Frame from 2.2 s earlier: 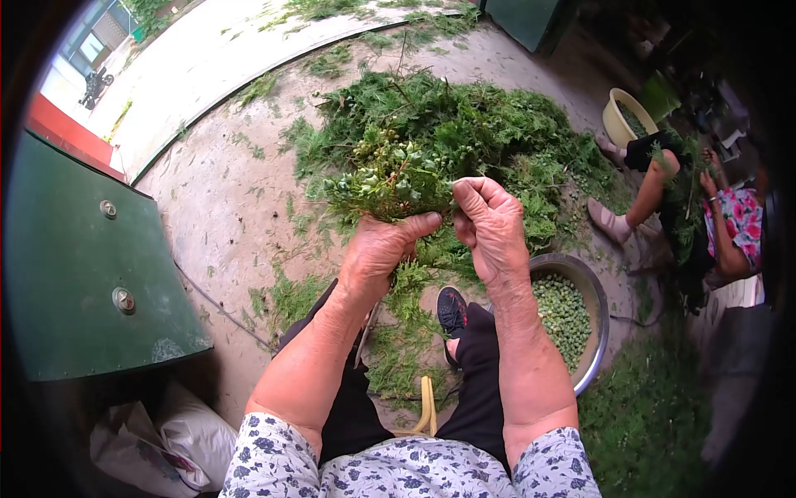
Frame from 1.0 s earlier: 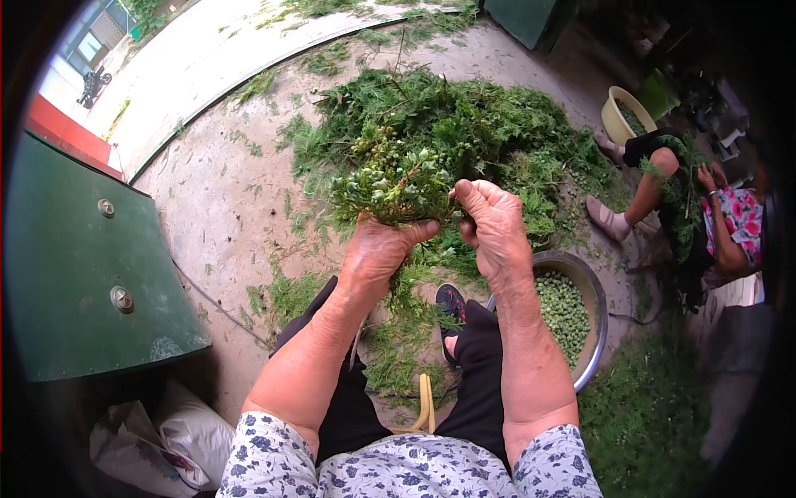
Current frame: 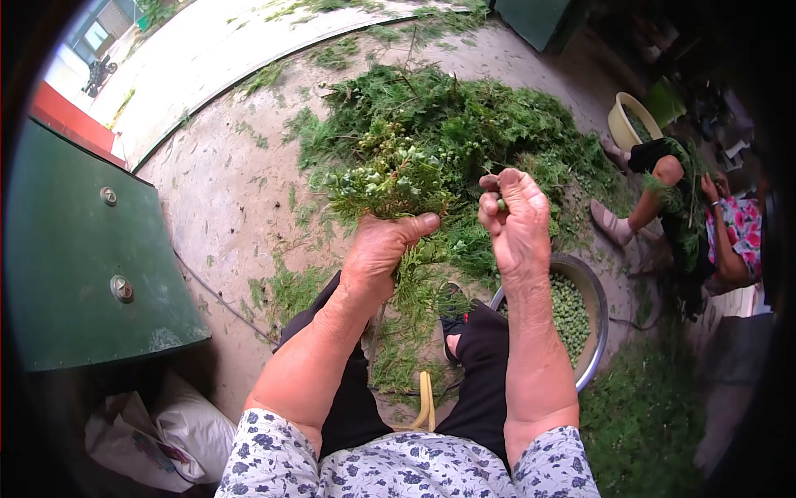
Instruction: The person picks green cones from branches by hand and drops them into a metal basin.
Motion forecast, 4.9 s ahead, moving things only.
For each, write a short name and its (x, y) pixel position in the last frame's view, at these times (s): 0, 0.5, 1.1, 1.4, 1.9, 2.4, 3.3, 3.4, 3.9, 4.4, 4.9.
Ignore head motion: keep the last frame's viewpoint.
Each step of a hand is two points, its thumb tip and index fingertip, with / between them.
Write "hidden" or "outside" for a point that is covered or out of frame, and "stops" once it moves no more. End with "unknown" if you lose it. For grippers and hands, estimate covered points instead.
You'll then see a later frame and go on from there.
cypress branch with green cones: (388, 199) (398, 200) (390, 196) (388, 196) (383, 202) (399, 261) (398, 425) (397, 421) (419, 425) (422, 395) (427, 390)
left hand: (440, 219)/(431, 213) (444, 219)/(429, 235) (438, 215)/(430, 226) (441, 206)/(434, 198) (407, 190)/(406, 214) (386, 221)/(403, 241) (410, 419)/(421, 417) (417, 422)/(428, 411) (462, 439)/(454, 443) (465, 409)/(460, 390) (470, 412)/(467, 395)
right hand: (510, 169)/(503, 176) (467, 195)/(454, 191) (455, 203)/(451, 193) (459, 195)/(464, 189) (520, 180)/(509, 172) (605, 296)/(605, 283) (475, 427)/(477, 418) (472, 430)/(474, 421) (482, 426)/(486, 411) (480, 410)/(483, 402) (477, 402)/(478, 390)

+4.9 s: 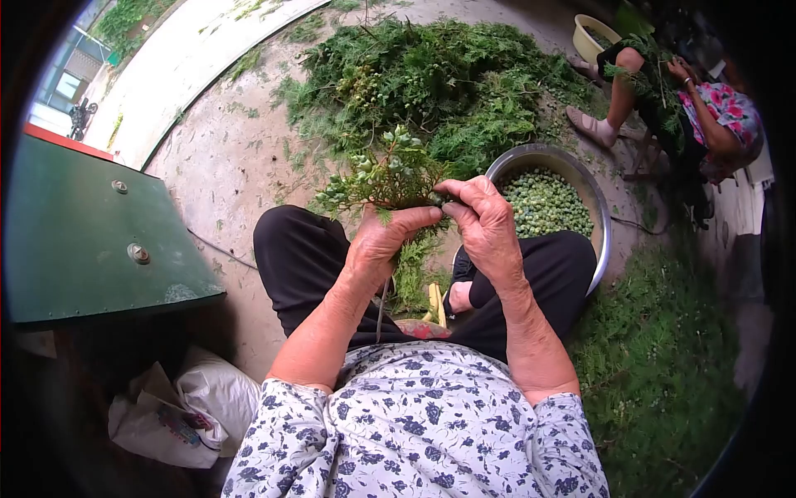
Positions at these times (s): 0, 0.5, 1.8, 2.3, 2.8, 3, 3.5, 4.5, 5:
cypress branch with green cones: (391, 193) (398, 194) (397, 203) (398, 207) (400, 208) (402, 206) (389, 211) (388, 196) (391, 197)
left hand: (439, 210)/(434, 199) (437, 215)/(429, 207) (440, 217)/(432, 210) (420, 229)/(413, 231) (430, 228)/(419, 229) (437, 222)/(421, 225) (388, 200)/(376, 224) (435, 223)/(433, 205) (442, 219)/(429, 201)
right hand: (447, 208)/(441, 188) (443, 207)/(440, 202) (447, 213)/(455, 206) (469, 191)/(456, 192) (451, 208)/(449, 203) (488, 194)/(491, 189) (589, 197)/(593, 182) (451, 217)/(448, 200) (456, 204)/(448, 200)

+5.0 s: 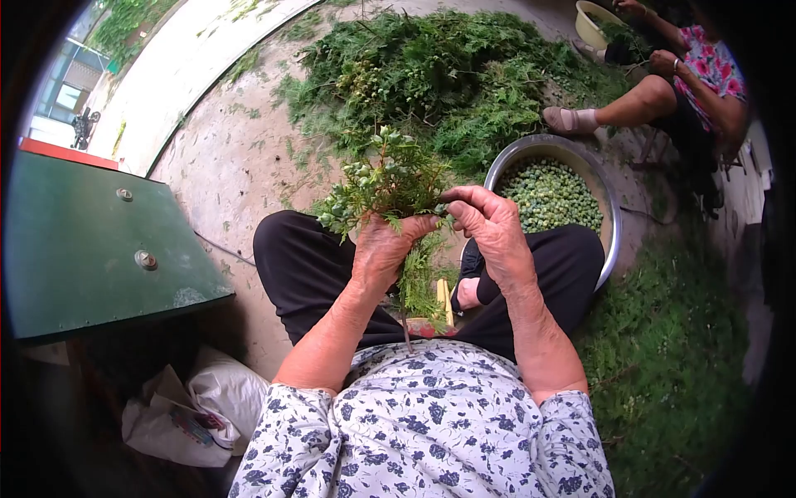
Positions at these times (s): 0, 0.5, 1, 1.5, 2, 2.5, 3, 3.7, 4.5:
cypress branch with green cones: (388, 199) (389, 197) (391, 195) (379, 202) (368, 201) (359, 208) (389, 224) (384, 213) (395, 218)
left hand: (442, 220)/(428, 202) (436, 215)/(432, 203) (440, 213)/(434, 204) (401, 187)/(411, 189) (368, 175)/(381, 173) (359, 180)/(376, 174) (418, 223)/(418, 225) (424, 220)/(421, 205) (439, 240)/(434, 228)
right hand: (455, 205)/(448, 200) (446, 207)/(442, 204) (450, 207)/(447, 193) (579, 192)/(582, 168) (584, 195)/(588, 184) (464, 221)/(453, 225) (440, 224)/(439, 219) (433, 222)/(434, 220) (458, 212)/(450, 217)

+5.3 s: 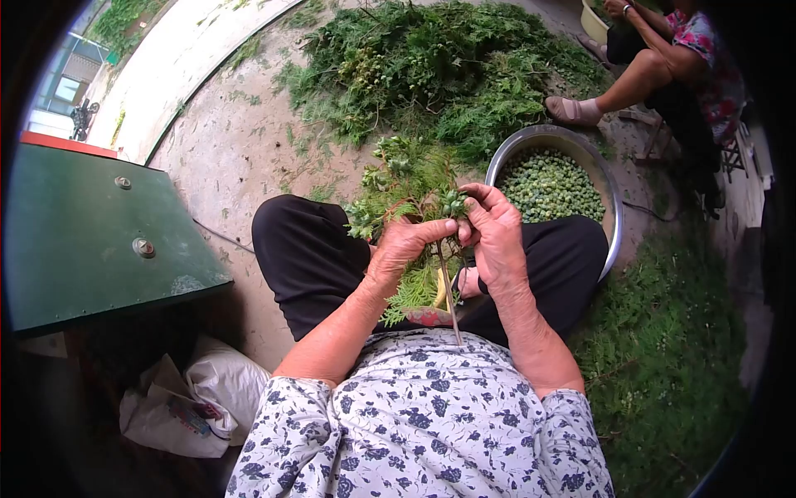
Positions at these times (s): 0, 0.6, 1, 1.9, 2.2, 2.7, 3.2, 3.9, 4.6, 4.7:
left hand: (455, 221)/(458, 212) (451, 219)/(454, 225) (446, 216)/(448, 228) (452, 223)/(449, 235) (456, 222)/(454, 234) (464, 221)/(453, 240) (463, 223)/(449, 243) (461, 217)/(458, 234) stops
right hand: (469, 199)/(464, 191) (469, 204)/(467, 195) (468, 207)/(468, 198) (454, 206)/(456, 203) (471, 199)/(465, 215) (471, 199)/(464, 212) (470, 200)/(463, 212) (462, 207)/(467, 213) (466, 221)/(469, 207) (461, 222)/(465, 208)

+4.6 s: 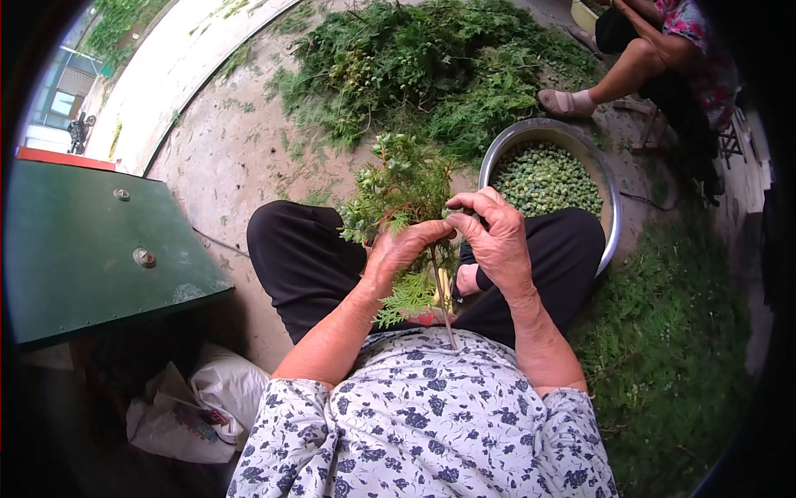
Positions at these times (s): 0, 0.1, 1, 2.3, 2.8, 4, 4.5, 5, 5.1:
cypress branch with green cones: (398, 205) (398, 207) (375, 202) (326, 101) (317, 86) (341, 78) (349, 58) (383, 40) (385, 32)
left hand: (446, 227)/(449, 230) (443, 228)/(447, 230) (384, 195)/(391, 184) (333, 73)/(343, 76) (306, 69)/(315, 65) (348, 55)/(367, 65) (377, 54)/(384, 56) (365, 22)/(386, 32) (354, 19)/(375, 26)
right hand: (454, 218)/(457, 204) (450, 220)/(453, 206) (610, 178)/(612, 159) (456, 206)/(453, 207) (433, 227)/(441, 221) (504, 47)/(505, 41) (379, 34)/(381, 23) (445, 10)/(444, 3) (458, 4)/outside

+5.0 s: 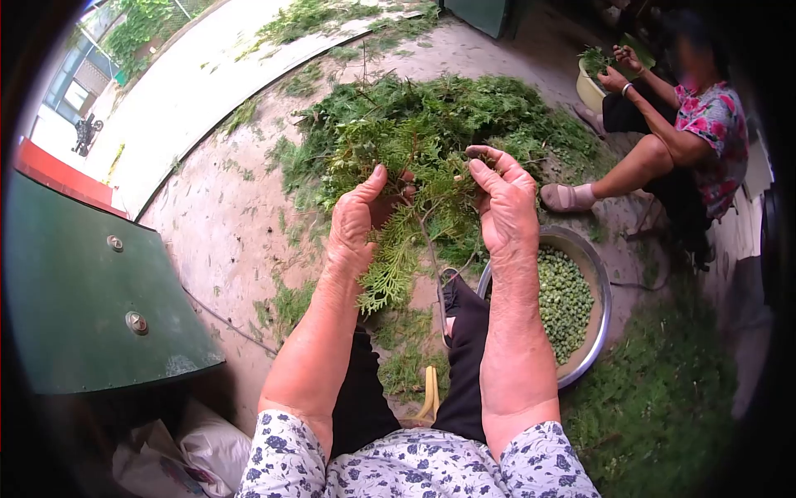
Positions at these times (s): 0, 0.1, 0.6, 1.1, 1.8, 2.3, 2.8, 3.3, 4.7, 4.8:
cypress branch with green cones: (400, 193) (403, 181) (389, 176) (361, 172) (370, 170) (366, 170) (369, 171) (364, 170) (363, 177) (366, 178)
left hand: (381, 165)/(404, 176) (369, 154)/(391, 163) (355, 157)/(376, 162) (368, 161)/(379, 168) (402, 176)/(402, 176) (388, 170)/(385, 172) (388, 176)/(386, 177) (385, 176)/(382, 171) (389, 181)/(388, 184) (394, 185)/(391, 186)
right hand: (474, 161)/(474, 148) (489, 153)/(489, 143) (458, 153)/(461, 138) (467, 139)/(465, 132) (407, 167)/(412, 153) (442, 143)/(435, 134) (416, 172)/(409, 159) (409, 171)/(404, 167) (427, 145)/(414, 145) (422, 148)/(410, 146)

